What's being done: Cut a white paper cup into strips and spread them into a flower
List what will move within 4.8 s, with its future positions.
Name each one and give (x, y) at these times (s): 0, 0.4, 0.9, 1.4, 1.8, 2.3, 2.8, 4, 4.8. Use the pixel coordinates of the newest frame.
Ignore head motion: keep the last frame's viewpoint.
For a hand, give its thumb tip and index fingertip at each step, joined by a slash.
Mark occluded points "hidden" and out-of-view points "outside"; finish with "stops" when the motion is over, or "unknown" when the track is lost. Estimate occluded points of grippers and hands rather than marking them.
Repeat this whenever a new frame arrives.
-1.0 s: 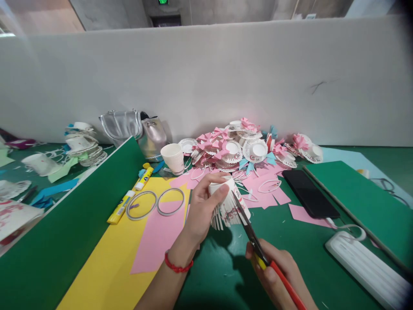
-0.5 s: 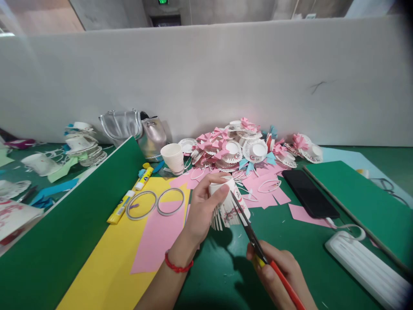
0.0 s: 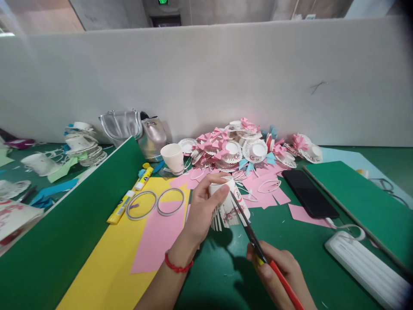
white paper cup with red print and cut strips: (228, 202) (229, 203) (227, 200) (215, 192) (222, 198) (224, 198) (225, 199) stops
left hand: (229, 185)/(226, 187) (229, 185)/(226, 186) (233, 187)/(226, 181) (217, 176)/(210, 173) (226, 183)/(220, 178) (226, 182)/(223, 178) (228, 184)/(223, 180) (229, 185)/(224, 181) (230, 186)/(225, 183)
right hand: (256, 267)/(246, 270) (254, 265)/(244, 269) (255, 273)/(241, 254) (276, 296)/(238, 244) (273, 284)/(239, 252) (274, 278)/(238, 253) (274, 271)/(242, 260) (261, 263)/(245, 268) (255, 262)/(246, 267)

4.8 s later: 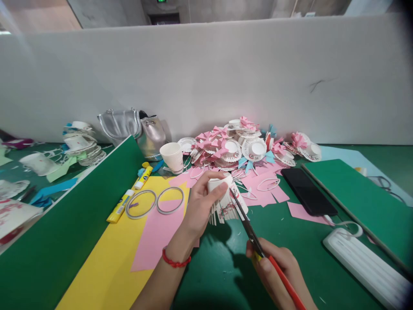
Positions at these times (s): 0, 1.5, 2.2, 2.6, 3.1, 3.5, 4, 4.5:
left hand: (229, 184)/(224, 181) (223, 182)/(215, 174) (227, 183)/(218, 176) (228, 184)/(221, 176) (228, 184)/(223, 176) (222, 178)/(221, 178) stops
right hand: (253, 258)/(245, 264) (274, 286)/(239, 246) (265, 288)/(239, 245) (267, 287)/(241, 244) (264, 277)/(240, 249) (269, 263)/(242, 258) (264, 259)/(245, 260) (259, 258)/(243, 264)

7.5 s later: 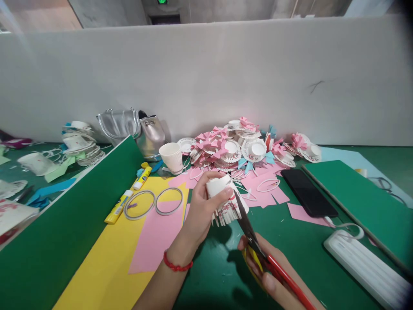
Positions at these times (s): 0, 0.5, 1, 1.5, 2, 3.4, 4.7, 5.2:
white paper cup with red print and cut strips: (225, 200) (225, 200) (225, 200) (225, 200) (225, 200) (227, 201) (215, 192) (221, 197)
left hand: (235, 189)/(223, 180) (232, 186)/(223, 180) (231, 186)/(222, 179) (232, 187)/(222, 179) (231, 188)/(221, 181) (231, 186)/(223, 181) (218, 178)/(209, 172) (225, 182)/(217, 176)
right hand: (262, 282)/(239, 250) (268, 275)/(238, 247) (260, 278)/(239, 252) (261, 277)/(242, 255) (263, 269)/(241, 254) (259, 262)/(245, 267) (269, 298)/(235, 250) (269, 294)/(237, 249)

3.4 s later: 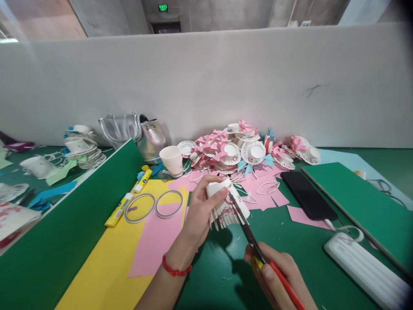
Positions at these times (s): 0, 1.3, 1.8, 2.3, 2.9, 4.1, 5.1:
white paper cup with red print and cut strips: (226, 203) (214, 194) (220, 199) (223, 201) (223, 201) (226, 203) (212, 194)
scissors with red and yellow handles: (256, 248) (247, 248) (252, 248) (254, 247) (254, 248) (257, 250) (252, 254)
left hand: (230, 189)/(222, 184) (217, 181)/(209, 175) (224, 185)/(216, 179) (227, 187)/(219, 181) (227, 187)/(219, 182) (228, 187)/(221, 183) (216, 179)/(206, 175)
right hand: (258, 265)/(245, 271) (268, 300)/(235, 253) (268, 296)/(237, 252) (268, 288)/(238, 258) (266, 276)/(242, 262) (256, 266)/(244, 271) (268, 307)/(237, 249)

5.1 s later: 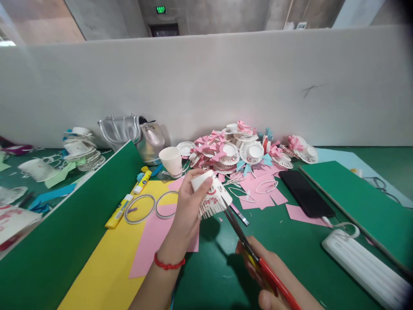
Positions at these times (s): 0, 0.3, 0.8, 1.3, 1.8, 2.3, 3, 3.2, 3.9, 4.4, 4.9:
white paper cup with red print and cut strips: (212, 194) (215, 196) (223, 200) (222, 200) (222, 200) (223, 200) stops
left hand: (216, 179)/(205, 175) (218, 181)/(208, 176) (227, 186)/(217, 181) (227, 185)/(217, 179) (225, 184)/(216, 179) (227, 186)/(218, 181) stops
right hand: (266, 301)/(236, 247) (266, 300)/(239, 249) (265, 287)/(238, 255) (263, 285)/(237, 254) (263, 282)/(241, 258) (265, 279)/(247, 265) (267, 273)/(242, 261) (266, 269)/(241, 256) (261, 267)/(243, 262) (252, 265)/(243, 262) (252, 264)/(243, 265)

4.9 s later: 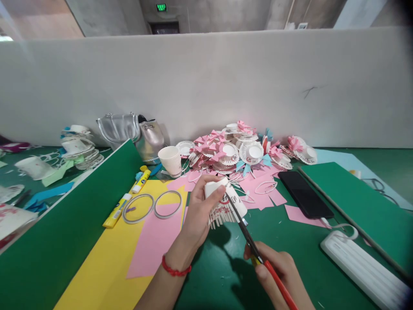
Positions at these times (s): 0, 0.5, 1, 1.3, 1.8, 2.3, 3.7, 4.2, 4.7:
white paper cup with red print and cut strips: (225, 202) (225, 203) (224, 203) (223, 202) (212, 196) (215, 200) (225, 205) (209, 192) (221, 199)
left hand: (226, 187)/(218, 183) (220, 182)/(218, 184) (221, 183)/(219, 184) (219, 181)/(217, 182) (211, 177)/(209, 177) (219, 182)/(217, 182) (226, 187)/(225, 186) (213, 179)/(199, 170) (225, 188)/(218, 178)
right hand: (251, 266)/(242, 266) (250, 264)/(241, 269) (247, 264)/(245, 274) (250, 277)/(240, 265) (265, 300)/(239, 255) (269, 279)/(240, 268) (255, 265)/(243, 270) (265, 307)/(234, 249) (264, 291)/(238, 245)

